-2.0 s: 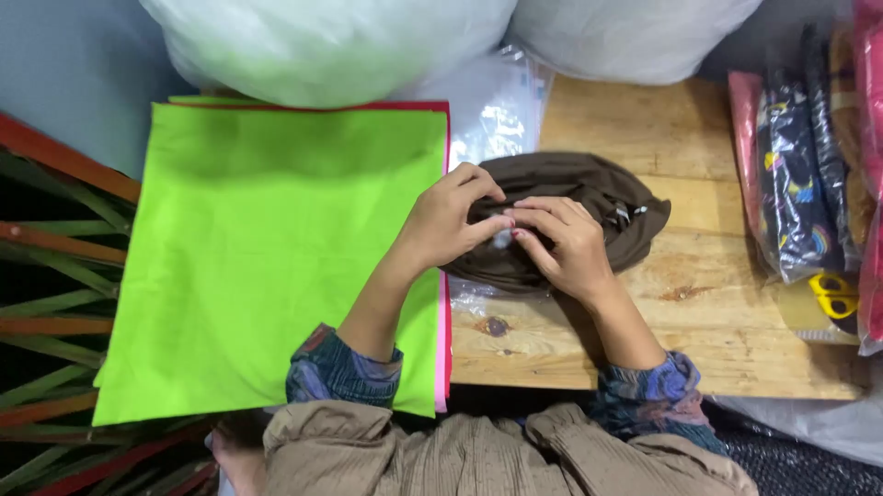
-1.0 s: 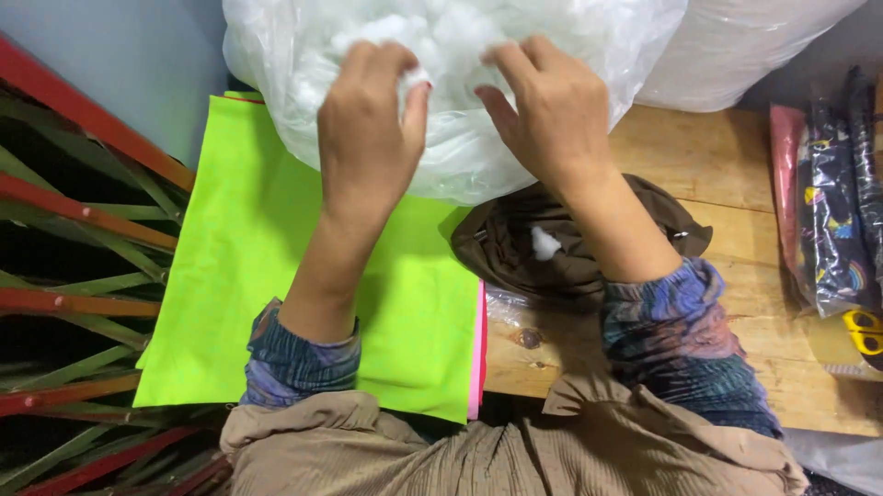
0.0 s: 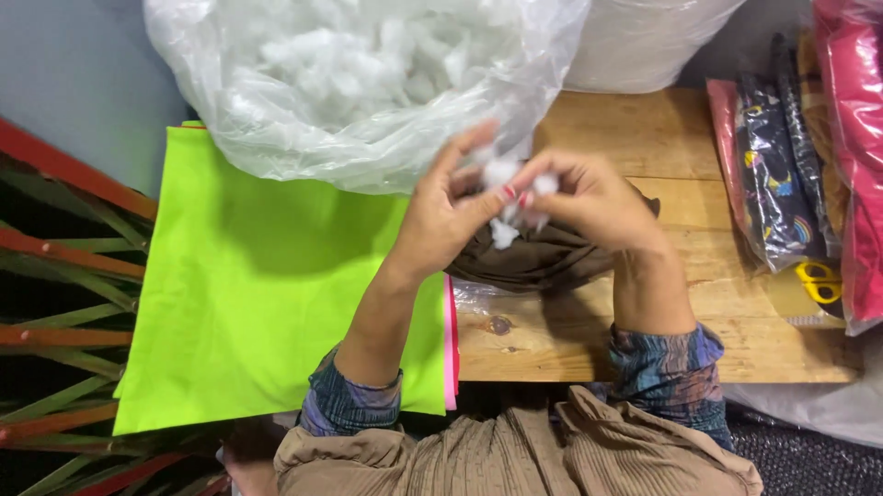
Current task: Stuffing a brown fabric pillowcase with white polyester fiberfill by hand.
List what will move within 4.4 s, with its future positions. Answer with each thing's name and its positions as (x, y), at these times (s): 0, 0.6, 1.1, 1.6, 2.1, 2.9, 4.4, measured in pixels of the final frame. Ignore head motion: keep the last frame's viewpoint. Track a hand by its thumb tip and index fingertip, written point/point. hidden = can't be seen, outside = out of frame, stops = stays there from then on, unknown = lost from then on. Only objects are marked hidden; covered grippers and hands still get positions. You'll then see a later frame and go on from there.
small white fiberfill tuft: (516, 186) (533, 207) (522, 216) (526, 214) (521, 217) (482, 223) hidden
left hand: (504, 186)/(483, 127) (503, 218)/(503, 198) (520, 233)/(517, 198) (505, 215)/(510, 203) (500, 220)/(511, 207) (428, 143)/(429, 130) (547, 230)/(537, 160)
right hand: (510, 200)/(504, 178) (561, 200)/(561, 181) (521, 217)/(528, 193) (551, 207)/(552, 199) (543, 211)/(544, 199) (481, 168)/(476, 145) (543, 211)/(549, 195)

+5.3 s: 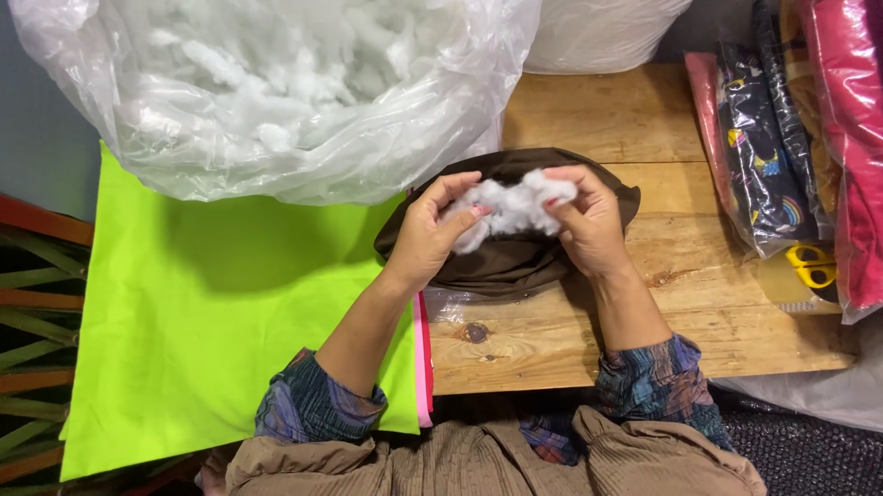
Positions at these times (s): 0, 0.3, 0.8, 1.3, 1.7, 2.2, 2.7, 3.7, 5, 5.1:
large white fiberfill clump: (510, 207) (490, 228) (482, 217) (479, 220) (490, 221) (482, 216) (470, 218) (479, 214) (459, 214) (454, 211)
left hand: (482, 213)/(478, 175) (508, 242)/(502, 193) (478, 206)/(479, 195) (497, 233)/(487, 207) (488, 238)/(491, 223) (474, 220)/(469, 210) (479, 211)/(471, 197) (484, 220)/(482, 205) (469, 211)/(466, 174) (461, 205)/(456, 168)
right hand: (546, 197)/(550, 171) (500, 237)/(505, 198) (505, 237)/(522, 183) (498, 235)/(501, 218) (496, 234)/(497, 216) (598, 180)/(590, 191) (499, 231)/(503, 204) (547, 197)/(554, 181) (530, 207)/(526, 204) (563, 186)/(557, 183)

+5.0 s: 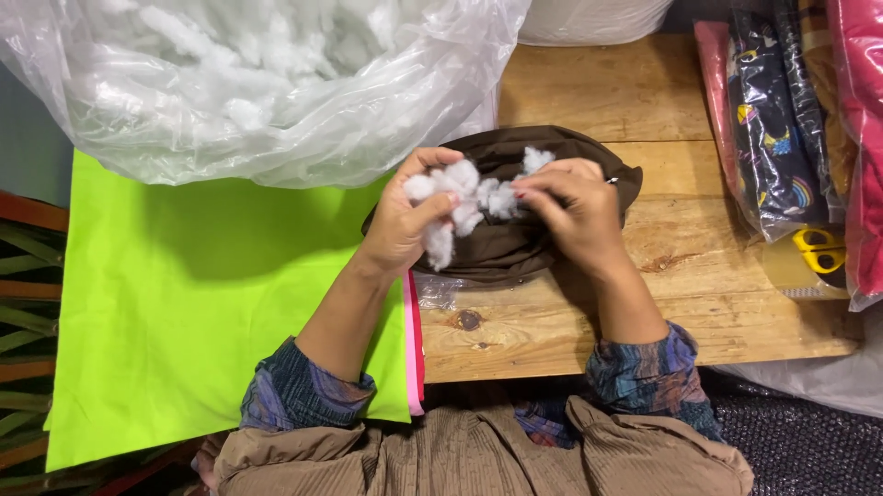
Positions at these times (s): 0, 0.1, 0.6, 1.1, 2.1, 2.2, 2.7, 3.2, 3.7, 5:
large white fiberfill clump: (450, 198) (445, 196) (458, 201) (467, 204) (465, 199) (471, 200) (477, 206) (478, 204) (492, 205) (494, 209)
left hand: (460, 195)/(457, 155) (451, 189)/(446, 149) (467, 199)/(465, 164) (474, 207)/(477, 163) (462, 201)/(463, 151) (466, 203)/(467, 157) (474, 204)/(476, 175) (465, 193)/(469, 171) (472, 199)/(475, 180) (481, 210)/(488, 204)
right hand: (525, 191)/(521, 187) (560, 168)/(554, 165) (538, 183)/(529, 159) (536, 188)/(545, 138) (556, 174)/(561, 145) (526, 192)/(532, 160) (534, 190)/(533, 178) (537, 205)/(530, 171) (552, 177)/(554, 152) (527, 201)/(526, 191)

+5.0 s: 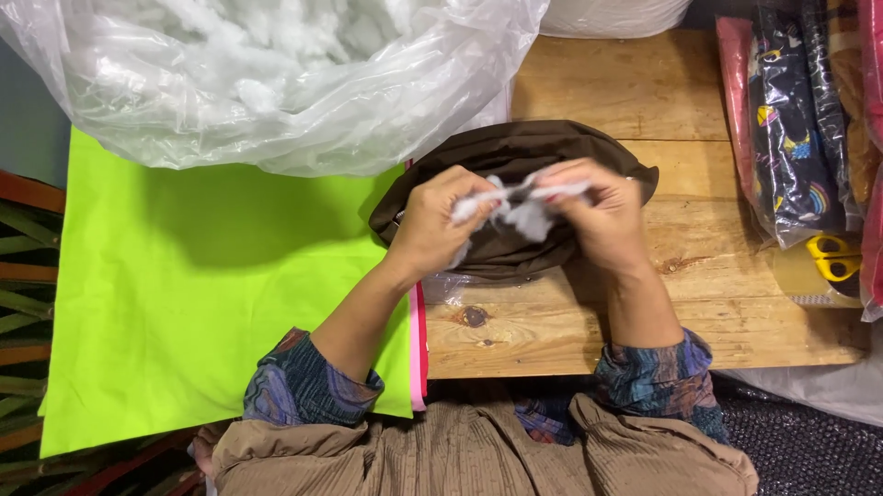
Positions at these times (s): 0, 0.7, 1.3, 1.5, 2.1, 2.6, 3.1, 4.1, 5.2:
large white fiberfill clump: (508, 203) (509, 206) (489, 189) (478, 185) (480, 190) (494, 187) (527, 169) (529, 188) (436, 224)
left hand: (494, 203)/(501, 197) (512, 219)/(507, 202) (486, 193)/(481, 146) (472, 197)/(480, 145) (451, 196)/(476, 140) (465, 188)/(481, 147) (468, 186)/(483, 142) (508, 219)/(499, 187) (215, 80)/(228, 62)
right hand: (542, 195)/(541, 185) (520, 205)/(532, 193) (595, 174)/(603, 144) (529, 201)/(537, 153) (553, 188)/(556, 152) (516, 207)/(515, 204) (605, 155)/(610, 153) (532, 201)/(536, 174) (282, 93)/(251, 59)

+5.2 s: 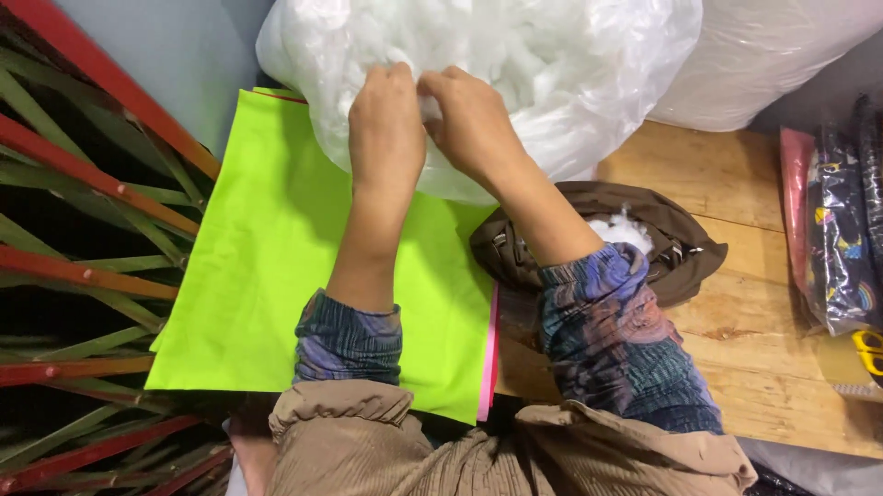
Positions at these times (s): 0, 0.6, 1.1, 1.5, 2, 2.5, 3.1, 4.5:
white fiberfill tuft: (428, 105) (594, 161) (619, 225) (611, 228) (607, 235) (603, 244) (664, 225) (612, 229)
left hand: (392, 104)/(408, 92) (590, 176)/(586, 128) (599, 227)/(606, 211) (582, 229)/(585, 209) (590, 238)/(590, 217) (592, 242)/(593, 222) (583, 229)/(583, 206) (576, 238)/(594, 183)
right hand: (436, 123)/(422, 93) (581, 186)/(589, 167) (656, 226)/(647, 202) (628, 238)/(643, 205) (620, 252)/(634, 201) (595, 267)/(601, 215) (709, 228)/(727, 199) (706, 220)/(699, 195)

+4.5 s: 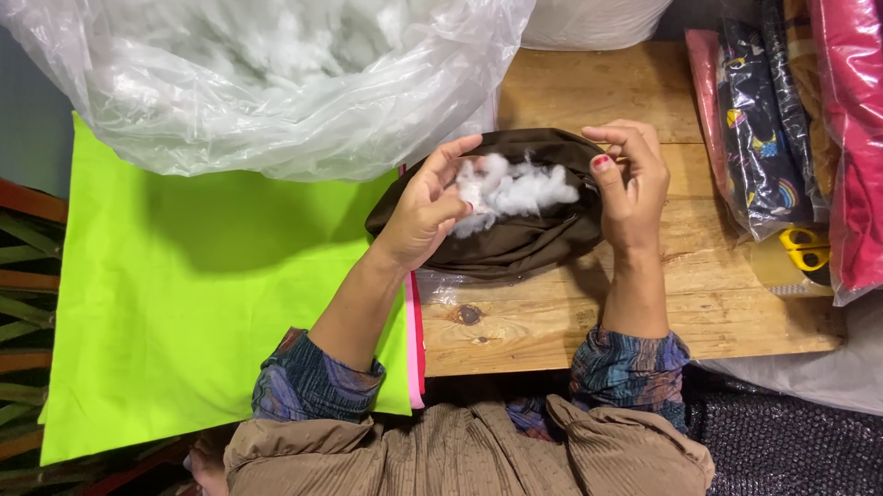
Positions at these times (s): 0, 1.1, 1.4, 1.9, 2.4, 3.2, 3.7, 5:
white fiberfill tuft: (504, 186) (512, 192) (504, 193) (481, 206) (481, 206) (481, 206) hidden hidden
white fiberfill tuft: hidden hidden hidden hidden hidden (477, 134) (520, 189) (487, 189)
left hand: (468, 203)/(475, 140) (485, 196)/(486, 143) (490, 201)/(495, 156) (449, 175)/(450, 148) (246, 18)/outside (423, 154)/(444, 147) (489, 222)/(500, 148) (493, 201)/(487, 183)
right hand: (592, 157)/(584, 130) (525, 193)/(530, 162) (521, 191)/(519, 185) (484, 168)/(485, 147) (299, 56)/(271, 7) (517, 133)/(535, 99) (573, 190)/(578, 155) (506, 188)/(509, 167)

